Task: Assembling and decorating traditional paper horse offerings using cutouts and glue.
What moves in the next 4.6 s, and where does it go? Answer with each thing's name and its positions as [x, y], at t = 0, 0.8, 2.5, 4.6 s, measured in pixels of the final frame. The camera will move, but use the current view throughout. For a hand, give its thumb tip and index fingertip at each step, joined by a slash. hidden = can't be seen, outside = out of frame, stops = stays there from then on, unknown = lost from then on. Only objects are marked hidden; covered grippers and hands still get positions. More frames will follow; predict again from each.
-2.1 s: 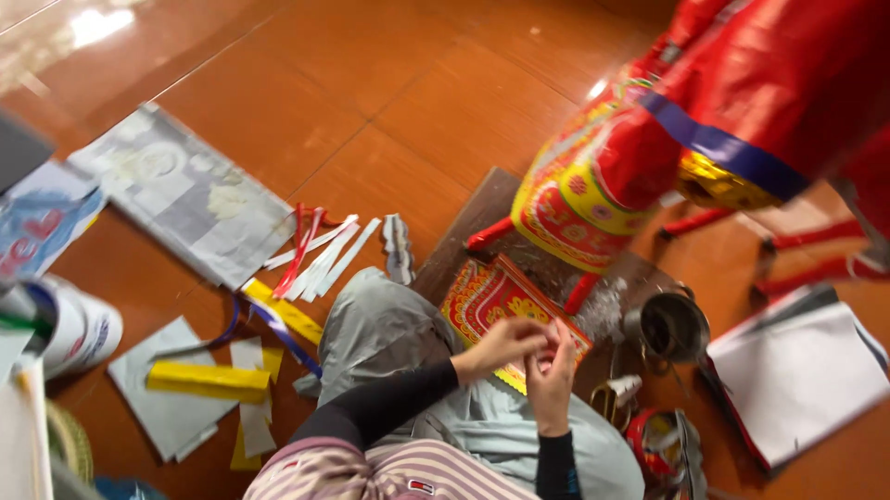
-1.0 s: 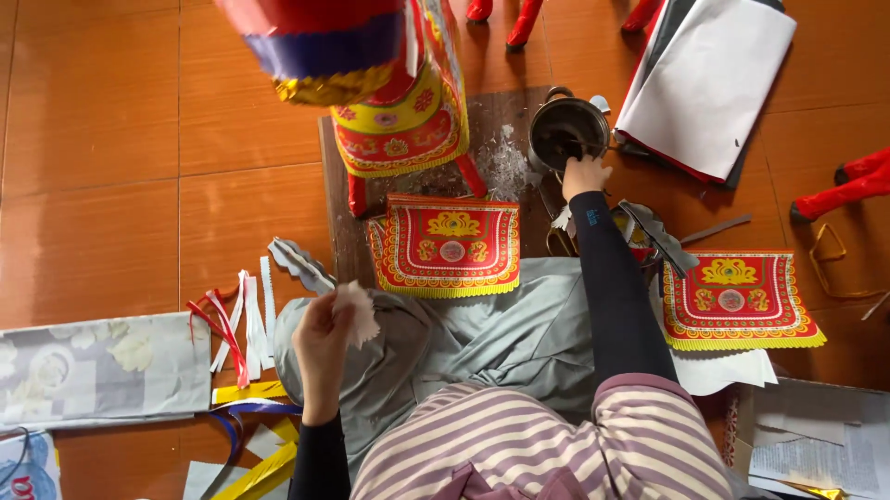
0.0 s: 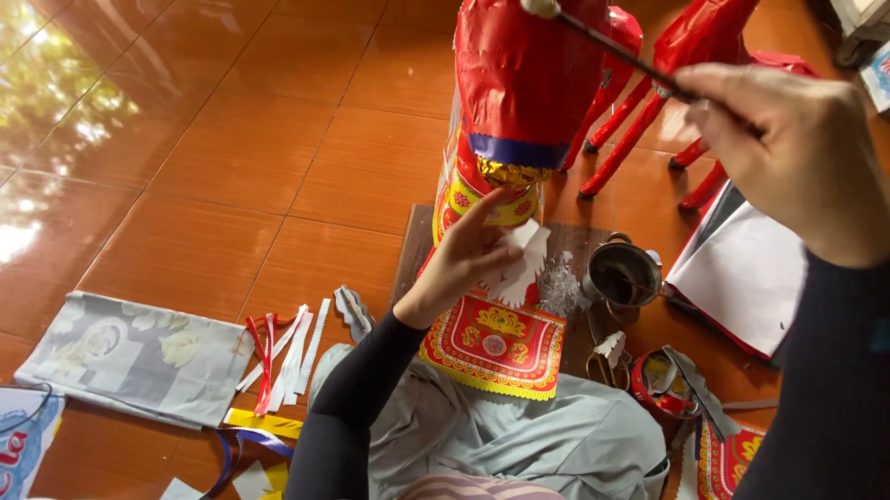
white jagged paper cutout: [519, 264] [521, 247] [505, 267] [529, 47]
thin glue applicator stick: [640, 67] [630, 116] [636, 266] hidden
left hand: [518, 258]/[511, 190] [521, 231]/[513, 174] [505, 258]/[510, 247] [511, 84]/[494, 10]
right hand: [708, 103]/[692, 84] [728, 114]/[701, 104] [644, 274]/[647, 271] unknown

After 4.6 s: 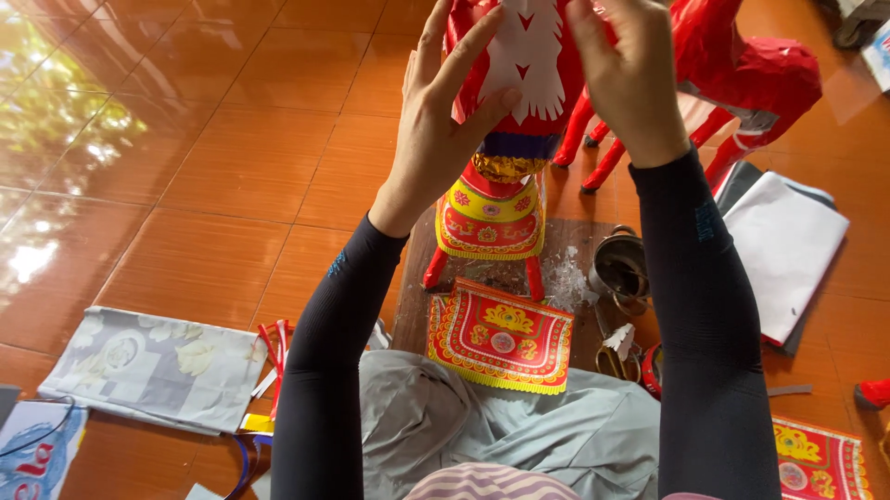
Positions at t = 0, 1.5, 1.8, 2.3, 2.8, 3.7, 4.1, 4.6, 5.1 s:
white jagged paper cutout: [526, 56] [523, 58] [519, 60] [525, 86] hidden hidden hidden hidden hidden
grey wavy paper strips: [742, 390] [742, 390] [742, 390] [742, 390] [742, 390] [816, 342] [786, 364] [714, 422] hidden
left hand: [510, 93]/[489, 22] [477, 150]/[489, 92] [473, 155]/[487, 98] [443, 181]/[454, 123] [407, 346]/[410, 342] [456, 357]/[458, 352] [462, 364]/[463, 358] [469, 366]/[470, 361] [416, 357]/[413, 358]

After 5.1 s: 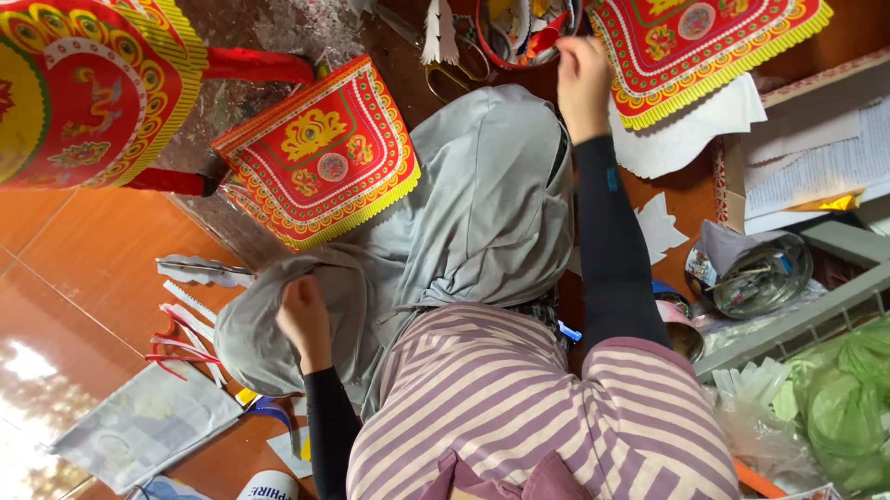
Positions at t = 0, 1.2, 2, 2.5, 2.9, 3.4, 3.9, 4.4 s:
red paper tassel strips: [178, 347] [178, 347] [178, 347] [178, 347] [178, 347] [178, 347] [204, 355] [240, 359]
small round white paper cutout: hidden hidden hidden [558, 13] [410, 155] [413, 121] [432, 98] [420, 106]
left hand: [313, 278]/[314, 277] [271, 301]/[274, 308] [274, 302]/[278, 311] [271, 299]/[275, 308] [335, 263]/[330, 258] [191, 367]/[199, 364] [225, 381]/[227, 381] [202, 346]/[175, 348]
right hand: [568, 51]/[564, 43] [537, 27]/[530, 13] [543, 16]/[540, 9] [563, 5]/[562, 5] [405, 152]/[404, 150] [400, 128]/[400, 125] [420, 110]/[421, 103] [423, 117]/[415, 103]

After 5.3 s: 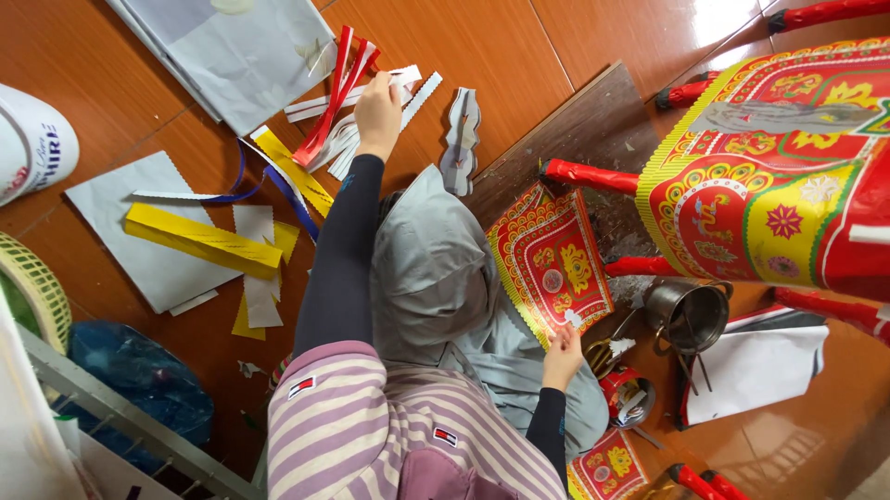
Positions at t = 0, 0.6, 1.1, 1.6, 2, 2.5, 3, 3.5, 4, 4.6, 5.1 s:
white paper tassel: hidden [361, 82] [350, 70] [585, 211] [583, 265] [564, 286] [563, 286] [604, 294] [622, 312] [614, 312] [616, 300]
white paper tassel: hidden hidden hidden [599, 227] [645, 316] [671, 314] [672, 339] [691, 319] [736, 352] [681, 352] [687, 343]
left hand: [394, 83]/[390, 82] [379, 84]/[363, 73] [362, 72]/[355, 64] [569, 244]/[584, 228] [587, 275]/[598, 259] [568, 281]/[572, 280] [567, 285]/[571, 280] [611, 293]/[618, 280] [639, 319]/[644, 311] [630, 312]/[638, 306] [641, 299]/[652, 294]
right hand: [560, 330]/[569, 321] [539, 313]/[543, 303] [537, 321]/[540, 312] [580, 276]/[591, 265] [662, 317]/[669, 315] [721, 295]/[722, 291] [698, 293]/[694, 290] [705, 325]/[704, 313] [669, 331]/[679, 328] [660, 331]/[668, 318] [676, 327]/[687, 316]

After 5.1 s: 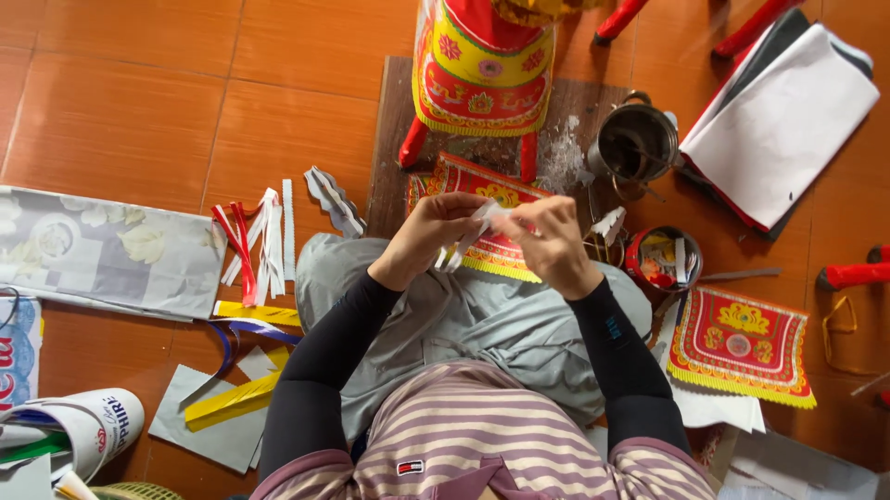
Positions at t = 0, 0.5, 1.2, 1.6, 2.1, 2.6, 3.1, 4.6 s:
white paper tassel: [466, 239] [436, 120] [438, 56] [455, 82] [429, 78] [396, 75] [392, 82] [409, 110]
white paper tassel: [528, 225] [608, 124] [576, 54] [568, 64] [549, 74] [522, 52] [519, 54] [388, 131]
left hand: [479, 221]/[492, 207] [436, 72]/[434, 33] outside outside outside [381, 1]/outside outside [349, 53]/[347, 5]
right hand: [515, 220]/[500, 209] [609, 112]/[607, 83] outside outside outside outside outside [561, 60]/[560, 30]

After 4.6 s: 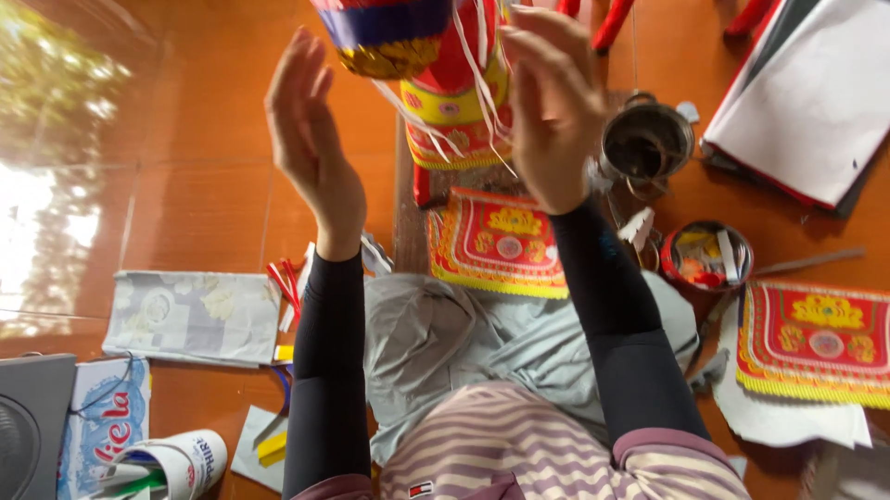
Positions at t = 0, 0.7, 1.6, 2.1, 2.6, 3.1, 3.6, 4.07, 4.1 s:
small round white paper cutout: [552, 253] [552, 253] [554, 222] [525, 225] [498, 260] [504, 236] [498, 228] stops
small round white paper cutout: [578, 235] [578, 235] [571, 214] [627, 113] [631, 97] [589, 155] [497, 229] stops
left hand: [319, 102]/[308, 60] [478, 274]/[484, 267] [550, 227]/[549, 214] [531, 236]/[526, 225] [492, 264]/[493, 264] [497, 240]/[500, 236] [498, 236]/[506, 224] [489, 234]/[492, 222] [489, 234]/[493, 221]
right hand: [522, 65]/[509, 39] [580, 223]/[580, 220] [569, 214]/[575, 212] [620, 120]/[619, 118] [631, 98]/[629, 96] [596, 166]/[591, 157] [508, 243]/[498, 228] [519, 228]/[513, 220] [515, 230]/[507, 221]

